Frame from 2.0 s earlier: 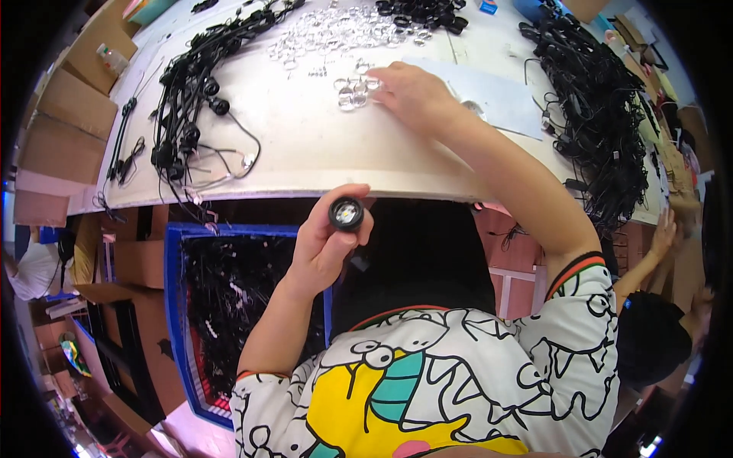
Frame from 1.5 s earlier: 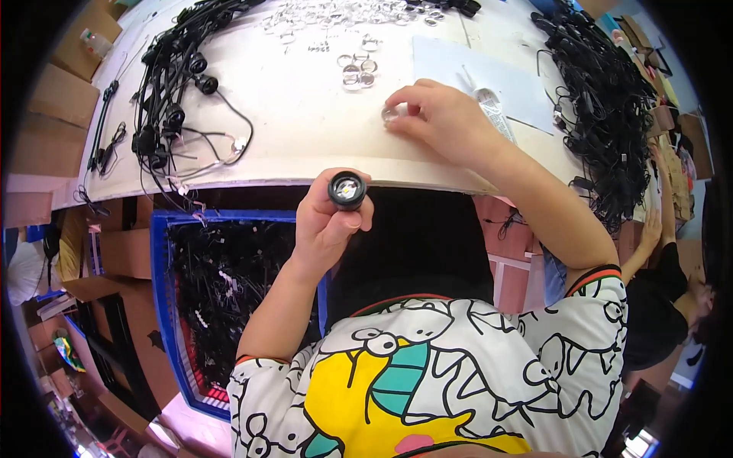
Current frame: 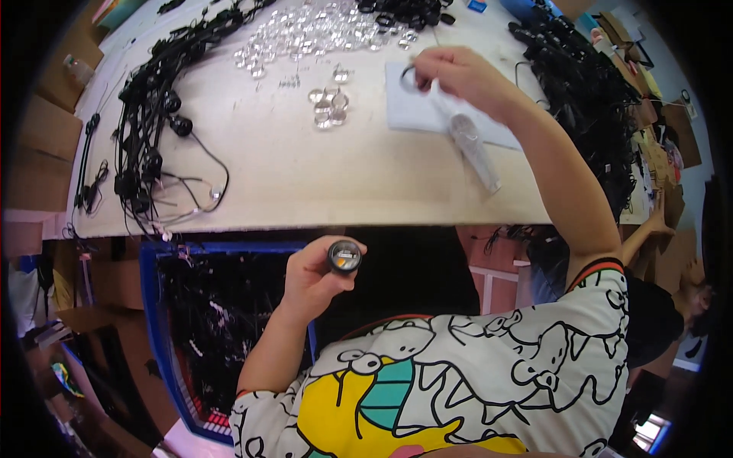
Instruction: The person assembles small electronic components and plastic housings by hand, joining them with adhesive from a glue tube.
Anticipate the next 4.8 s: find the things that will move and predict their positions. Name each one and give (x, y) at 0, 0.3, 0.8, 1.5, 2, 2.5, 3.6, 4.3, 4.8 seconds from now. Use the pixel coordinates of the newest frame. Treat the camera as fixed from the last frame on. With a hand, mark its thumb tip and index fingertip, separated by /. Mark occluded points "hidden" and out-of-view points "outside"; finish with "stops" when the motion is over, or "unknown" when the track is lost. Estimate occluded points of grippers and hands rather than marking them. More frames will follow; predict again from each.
black gooseneck lamp with cable: (344, 256) (337, 273) (356, 261) (409, 298) (428, 297) (432, 281) (264, 184) (357, 217) (661, 98)
clear round lens: (345, 256) (338, 272) (358, 260) hidden hidden hidden hidden hidden hidden
black plastic ring cap: (412, 79) (374, 171) (371, 239) (426, 289) (444, 289) (446, 272) (264, 206) (342, 205) (661, 90)
left hand: (361, 285)/(358, 248) (351, 300)/(353, 264) (361, 286)/(364, 257) (416, 321)/(420, 295) (437, 319)/(428, 292) (442, 308)/(432, 280) (294, 238)/(291, 196) (342, 223)/(368, 188) (443, 241)/(444, 195)
right hand: (411, 66)/(420, 86) (361, 159)/(383, 180) (384, 250)/(363, 223) (446, 308)/(429, 276) (446, 319)/(462, 283) (456, 299)/(455, 266) (414, 270)/(404, 255) (434, 305)/(418, 305) (658, 163)/(657, 159)

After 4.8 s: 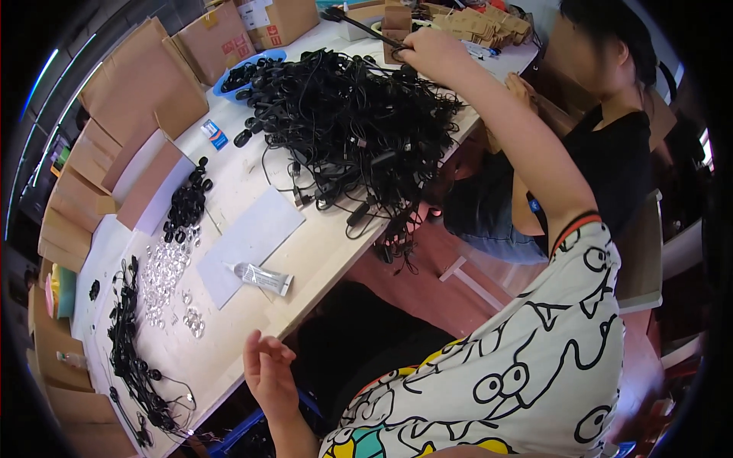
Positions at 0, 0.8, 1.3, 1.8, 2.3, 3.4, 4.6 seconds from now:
black gooseneck lamp with cable: hidden hidden hidden hidden (130, 363) (208, 404) (301, 381)
left hand: (260, 359)/(251, 330) (223, 380)/(222, 366) (120, 354)/(112, 348) (120, 344)/(120, 348) (127, 410)/(126, 409) (190, 453)/(179, 423) (324, 383)/(297, 366)
right hand: (407, 53)/(408, 50) (458, 14)/(462, 10) (264, 363)/(257, 366) (263, 360)/(260, 360) (194, 350)/(148, 337) (335, 352)/(327, 351) (298, 382)/(297, 377)

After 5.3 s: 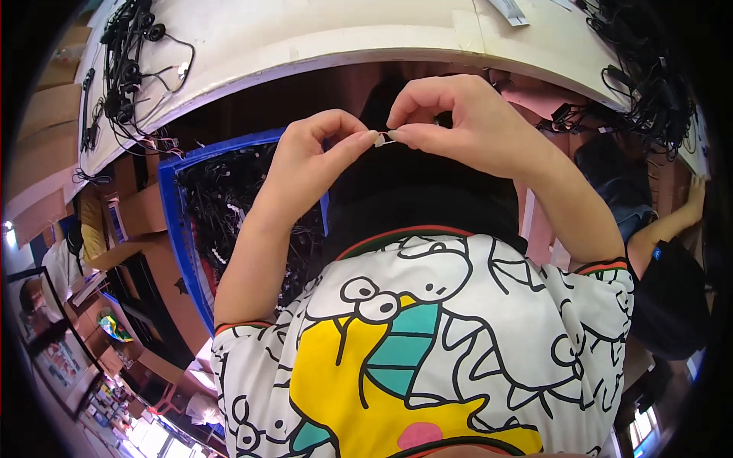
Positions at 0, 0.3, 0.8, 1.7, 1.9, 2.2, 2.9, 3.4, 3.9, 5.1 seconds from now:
black gooseneck lamp with cable: (386, 139) (384, 146) (406, 141) (398, 138) (423, 146) (407, 126) (344, 115) (354, 140) (361, 143) (367, 147)
white glue tube: (507, 10) (507, 10) (507, 10) (507, 10) (507, 10) (507, 10) outside (439, 152) (426, 168) (418, 154)
left hand: (366, 138)/(364, 140) (370, 139)/(374, 144) (393, 155)/(396, 155) (388, 147)/(391, 139) (388, 131)/(377, 105) (431, 150)/(417, 100) (385, 125)/(364, 120) (377, 155)/(368, 143) (376, 163)/(368, 150) (380, 167)/(378, 150)
right hand: (406, 136)/(402, 130) (414, 153)/(405, 142) (418, 145)/(408, 130) (413, 146)/(406, 135) (411, 118)/(405, 111) (440, 92)/(429, 79) outside (411, 151)/(422, 151) (401, 165)/(416, 174) (399, 161)/(418, 172)

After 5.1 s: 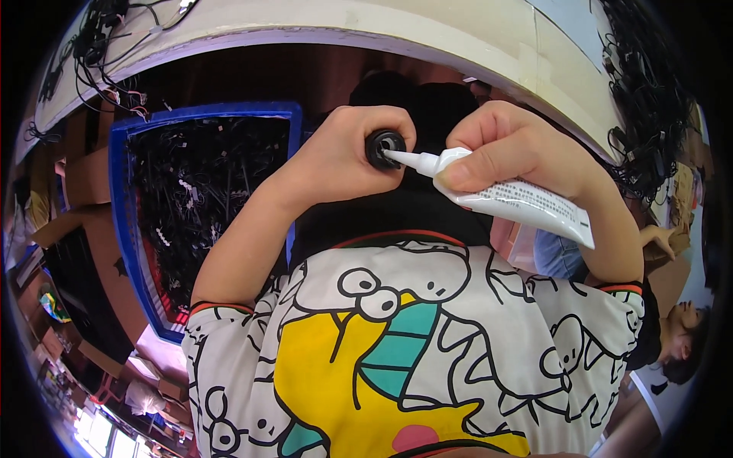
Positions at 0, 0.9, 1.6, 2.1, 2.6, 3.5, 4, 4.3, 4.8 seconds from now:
black gooseneck lamp with cable: (385, 149) (412, 160) (419, 142) (442, 122) (409, 73) (370, 101) (341, 120) (359, 132) (393, 152)
white glue tube: (504, 195) (536, 192) (543, 187) (569, 42) (559, 28) stops
left hand: (395, 174)/(398, 155) (417, 182)/(425, 165) (424, 174)/(428, 160) (446, 163)/(474, 112) (426, 126)/(445, 46) (430, 134)/(425, 53) (406, 160)/(406, 89) (404, 174)/(410, 83) (417, 164)/(440, 136)
right hand: (449, 183)/(456, 196) (486, 177)/(480, 188) (510, 181)/(499, 192) (582, 18)/(557, 8) (509, 103)/(507, 81) (376, 159)/(374, 153) (382, 155)/(378, 145) (386, 157)/(378, 149) (391, 153)/(381, 151)

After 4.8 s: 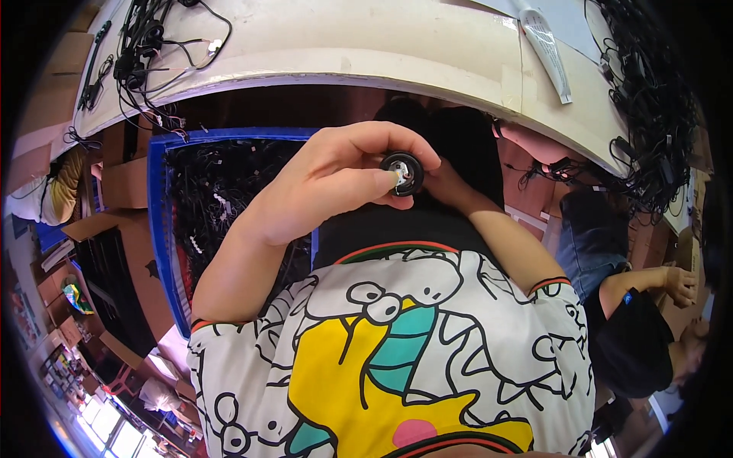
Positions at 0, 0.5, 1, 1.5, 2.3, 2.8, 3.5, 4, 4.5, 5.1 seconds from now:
black gooseneck lamp with cable: (401, 174) (390, 162) (275, 85) (285, 86) (380, 85) (389, 104) (382, 111) (369, 123) (358, 120) (409, 135)
clear round lens: hidden hidden outside outside (339, 32) (387, 69) (385, 74) (346, 92) (322, 102) (393, 129)
black plastic ring cap: hidden hidden hidden hidden hidden hidden outside outside (425, 3) (417, 127)
left hand: (396, 184)/(425, 160) (394, 170)/(413, 158) (255, 96)/(288, 47) (302, 111)/(313, 44) (383, 111)/(400, 88) (392, 137)/(408, 87) (383, 144)/(398, 96) (368, 159)/(384, 107) (356, 148)/(377, 100) (418, 157)/(427, 132)
right hand: (407, 175)/(398, 173) (404, 182)/(399, 180) (453, 189)/(479, 183) outside (425, 78)/(402, 56) outside outside outside (445, 14)/outside (447, 152)/(425, 104)

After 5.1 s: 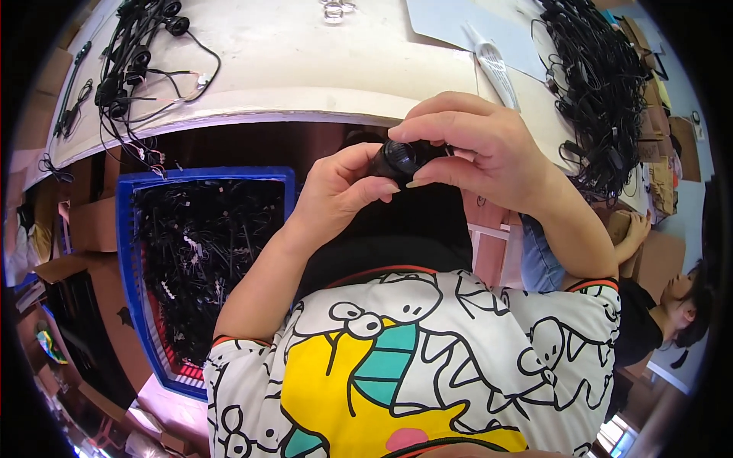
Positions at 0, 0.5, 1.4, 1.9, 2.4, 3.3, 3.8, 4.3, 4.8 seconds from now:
black gooseneck lamp with cable: (389, 165) (442, 194) (443, 178) (305, 94) (341, 106) (620, 96) hidden hidden hidden
black gooseneck lamp with cable: hidden hidden hidden hidden hidden hidden hidden (127, 3) outside
black plastic ring cap: (400, 157) (460, 189) (458, 170) (323, 84) (338, 94) hidden hidden hidden hidden
left hand: (396, 184)/(401, 161) (439, 218)/(440, 188) (441, 203)/(429, 172) (350, 129)/(358, 97) (328, 112)/(367, 89) (301, 136)/(306, 110) (174, 85)/(172, 68) (125, 10)/(119, 6) outside/(120, 4)
right hand: (425, 176)/(408, 136) (470, 219)/(468, 176) (472, 196)/(476, 170) (396, 183)/(395, 157) (399, 250)/(377, 214) (621, 103)/(622, 101) (607, 64)/(599, 52) (289, 71)/(272, 73) unknown

